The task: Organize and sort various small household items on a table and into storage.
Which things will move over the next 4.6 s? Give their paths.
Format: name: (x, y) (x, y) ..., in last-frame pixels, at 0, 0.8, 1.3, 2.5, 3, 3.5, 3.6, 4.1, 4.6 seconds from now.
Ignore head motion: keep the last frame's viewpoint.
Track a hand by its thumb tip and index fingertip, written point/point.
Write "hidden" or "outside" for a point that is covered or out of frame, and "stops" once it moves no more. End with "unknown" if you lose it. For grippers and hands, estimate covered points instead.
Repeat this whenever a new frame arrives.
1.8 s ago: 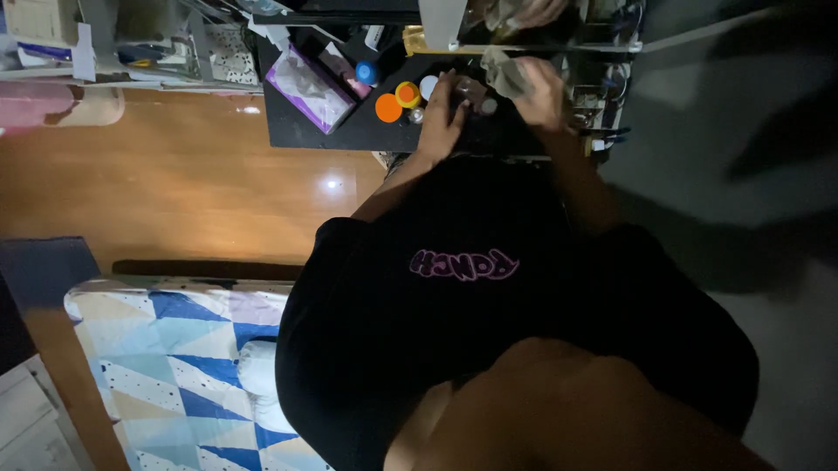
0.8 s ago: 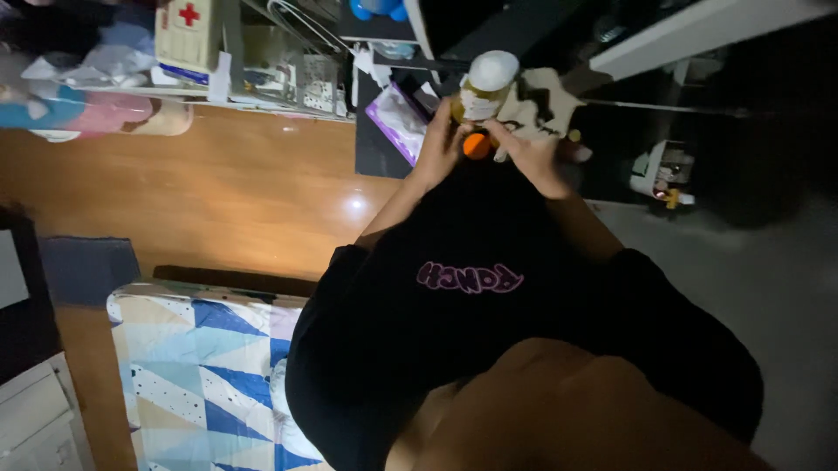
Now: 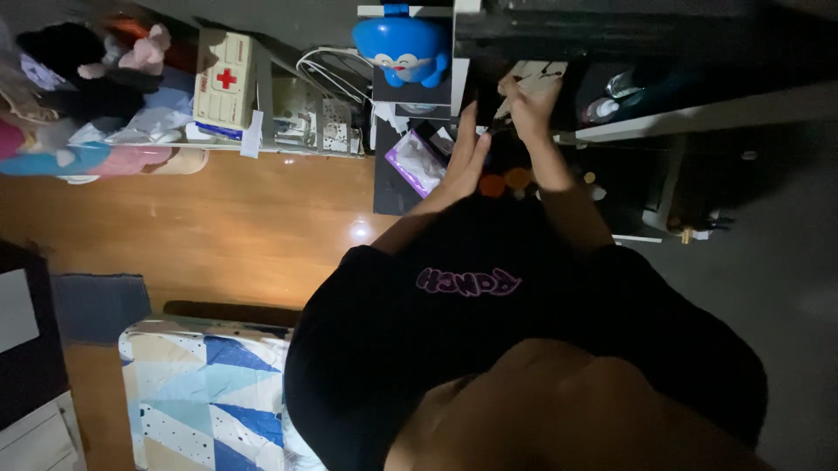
grey-beige cloth: (534, 84) (519, 125) (511, 128) (553, 151) (522, 147) (526, 146) (538, 149) (614, 162) (561, 146)
pink bottle with gold cap: hidden hidden hidden hidden (509, 184) (509, 184) (511, 186) (529, 175) (497, 133)
left hand: (487, 134)/(475, 101) (472, 118)/(476, 111) (474, 115)/(493, 114) (508, 169)/(504, 141) (493, 174)/(483, 152) (495, 173)/(487, 153) (495, 172)/(489, 153) (500, 171)/(518, 178) (476, 158)/(457, 136)
right hand: (506, 73)/(513, 69) (529, 91)/(528, 89) (515, 97)/(514, 107) (555, 155)/(557, 147) (527, 159)/(535, 136) (521, 153)/(537, 137) (533, 154)/(547, 136) (550, 178)/(577, 162) (501, 152)/(513, 138)

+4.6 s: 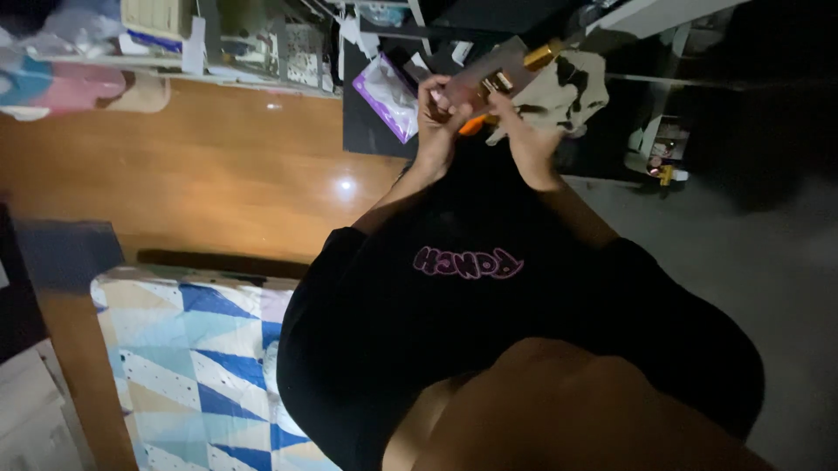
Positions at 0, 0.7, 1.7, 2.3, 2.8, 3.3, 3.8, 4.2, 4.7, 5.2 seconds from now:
grey-beige cloth: (566, 94) (526, 19) (542, 53) (529, 62) (526, 54) (536, 38) (542, 102) (543, 95) (505, 115) (511, 118)
pink bottle with gold cap: (495, 77) (476, 39) hidden hidden hidden hidden hidden hidden hidden hidden
small dark bottle with pale cap: hidden hidden (574, 143) (574, 143) (574, 143) (574, 143) (574, 143) (574, 143) (526, 126) (480, 111)
left hand: (470, 106)/(449, 80) (452, 53)/(457, 32) (474, 41)/(471, 19) (489, 60)/(497, 37) (480, 37)/(486, 16) (470, 36)/(468, 10) (456, 111)/(447, 84) (472, 130)/(467, 101) (468, 141)/(459, 117) (480, 131)/(469, 91)
right hand: (498, 101)/(512, 83) (493, 26)/(505, 17) (497, 64)/(522, 33) (506, 38)/(514, 27) (499, 39)/(506, 28) (497, 46)/(508, 30) (523, 113)/(546, 102) (545, 105)/(549, 102) (515, 126)/(520, 103) (507, 119)/(521, 94)

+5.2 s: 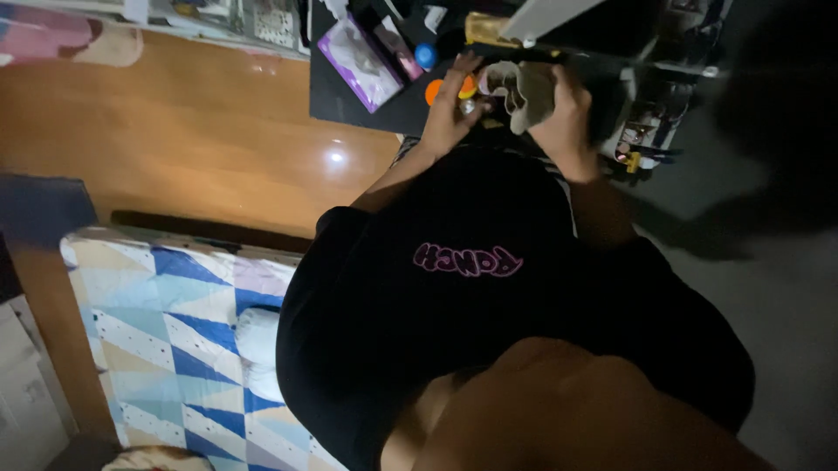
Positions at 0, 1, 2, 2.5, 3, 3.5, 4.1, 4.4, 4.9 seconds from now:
grey-beige cloth: (521, 92) outside outside (471, 59) (500, 45) (507, 44) (595, 64) stops
yellow bottle with orange cap: (467, 86) (467, 86) (467, 86) (467, 86) (467, 86) (467, 86) (452, 27) (464, 3) outside
left hand: (484, 104)/(476, 58) (414, 37)/outside (406, 24)/outside (421, 76)/(429, 56) (451, 85)/(440, 55) (450, 96)/(431, 60) (449, 101)/(434, 65) (455, 87)/(440, 49) (477, 53)/outside
right hand: (517, 92)/(535, 65) outside (438, 7)/outside (497, 89)/(513, 60) (522, 69)/(529, 49) (523, 68)/(528, 45) (462, 70)/(458, 36) (466, 58)/(470, 17) (492, 23)/outside

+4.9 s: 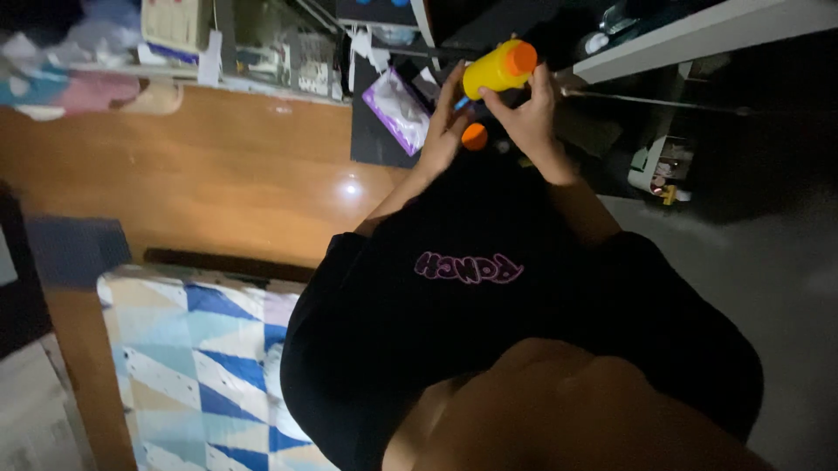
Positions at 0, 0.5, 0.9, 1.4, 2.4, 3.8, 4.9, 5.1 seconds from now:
yellow bottle with orange cap: (499, 69) (461, 6) hidden hidden hidden (393, 26) stops
bottle with round white cap: (461, 101) (461, 101) (461, 101) (461, 101) (461, 94) (443, 17) stops
bottle with blue cap: (461, 103) (461, 103) (461, 103) (461, 103) (461, 103) hidden (416, 88) (431, 64)
left hand: (470, 115)/(461, 65) (463, 83)/(452, 40) (461, 79)/(457, 45) (461, 123)/(466, 99) (423, 124)/(417, 80) (405, 79)/(410, 49) (395, 113)/(394, 87) (410, 96)/(413, 64)
right hand: (481, 92)/(510, 52) (466, 36)/outside (477, 37)/(494, 21) (503, 106)/(501, 102) (455, 108)/(460, 73) (436, 62)/(441, 29) (418, 102)/(440, 67) (429, 77)/(464, 42)

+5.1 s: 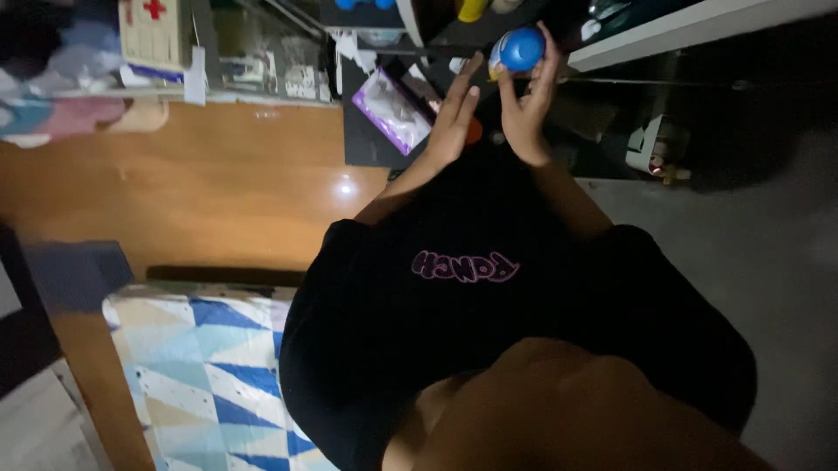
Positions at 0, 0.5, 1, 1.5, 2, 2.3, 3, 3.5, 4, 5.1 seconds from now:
bottle with blue cap: (519, 51) (531, 22) (537, 34) hidden hidden hidden hidden hidden hidden hidden
pale pink tube: (422, 85) (422, 85) (422, 85) (422, 85) (422, 85) (422, 85) (428, 113) (467, 100) (426, 96) hidden
jar with orange lid: (473, 131) (473, 131) (473, 131) (473, 131) (473, 131) (473, 131) (473, 131) (473, 131) (473, 131) (462, 149)
left hand: (476, 89)/(477, 57) (484, 67)/(489, 36) (485, 59)/(493, 31) (477, 64)/(484, 42) (440, 116)/(443, 106) (421, 145)/(414, 123) (420, 149)/(416, 132) (437, 131)/(428, 88) (435, 129)/(423, 88) (433, 160)/(433, 148)
right hand: (498, 69)/(539, 30) (505, 44)/(558, 8) (497, 74)/(519, 40) (509, 60)/(508, 54) (489, 94)/(473, 79) (453, 127)/(444, 118) (454, 134)/(443, 123) (456, 108)/(466, 84) (439, 78)/(447, 70) (466, 156)/(460, 135)

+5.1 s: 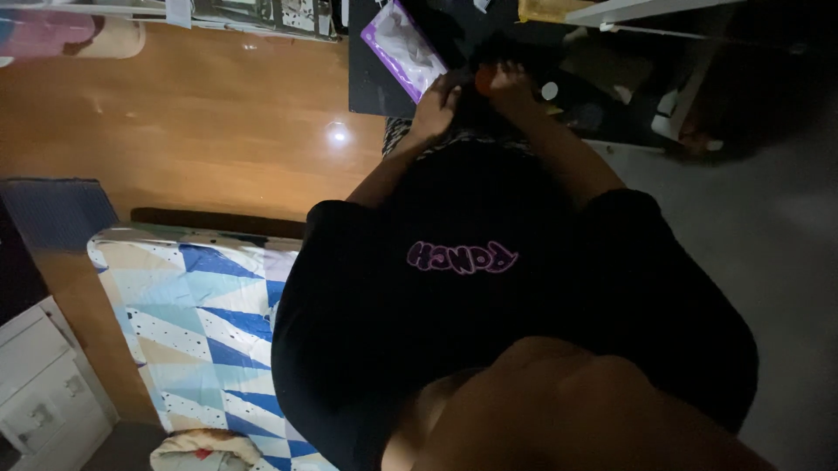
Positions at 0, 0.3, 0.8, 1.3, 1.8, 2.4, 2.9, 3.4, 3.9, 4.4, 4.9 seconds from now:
jar with orange lid: (486, 80) (486, 76) outside outside outside outside stops
small clear glass bottle: hidden hidden hidden hidden hidden hidden hidden (523, 76) (514, 20) outside outside
left hand: (456, 88)/(458, 75) (457, 83)/(448, 66) (502, 41)/outside (513, 23)/outside (516, 16)/outside (500, 47)/(515, 6) (472, 87)/(468, 58) (468, 97)/(460, 68) (477, 56)/(473, 9) (482, 61)/(470, 3) (481, 65)/(478, 13)
right hand: (490, 89)/(486, 63) (480, 91)/(488, 52) (523, 18)/outside (535, 12)/outside (517, 62)/(542, 19) (526, 43)/outside (539, 73)/(535, 50) (522, 72)/(524, 59) (511, 33)/outside (489, 0)/outside (498, 11)/outside

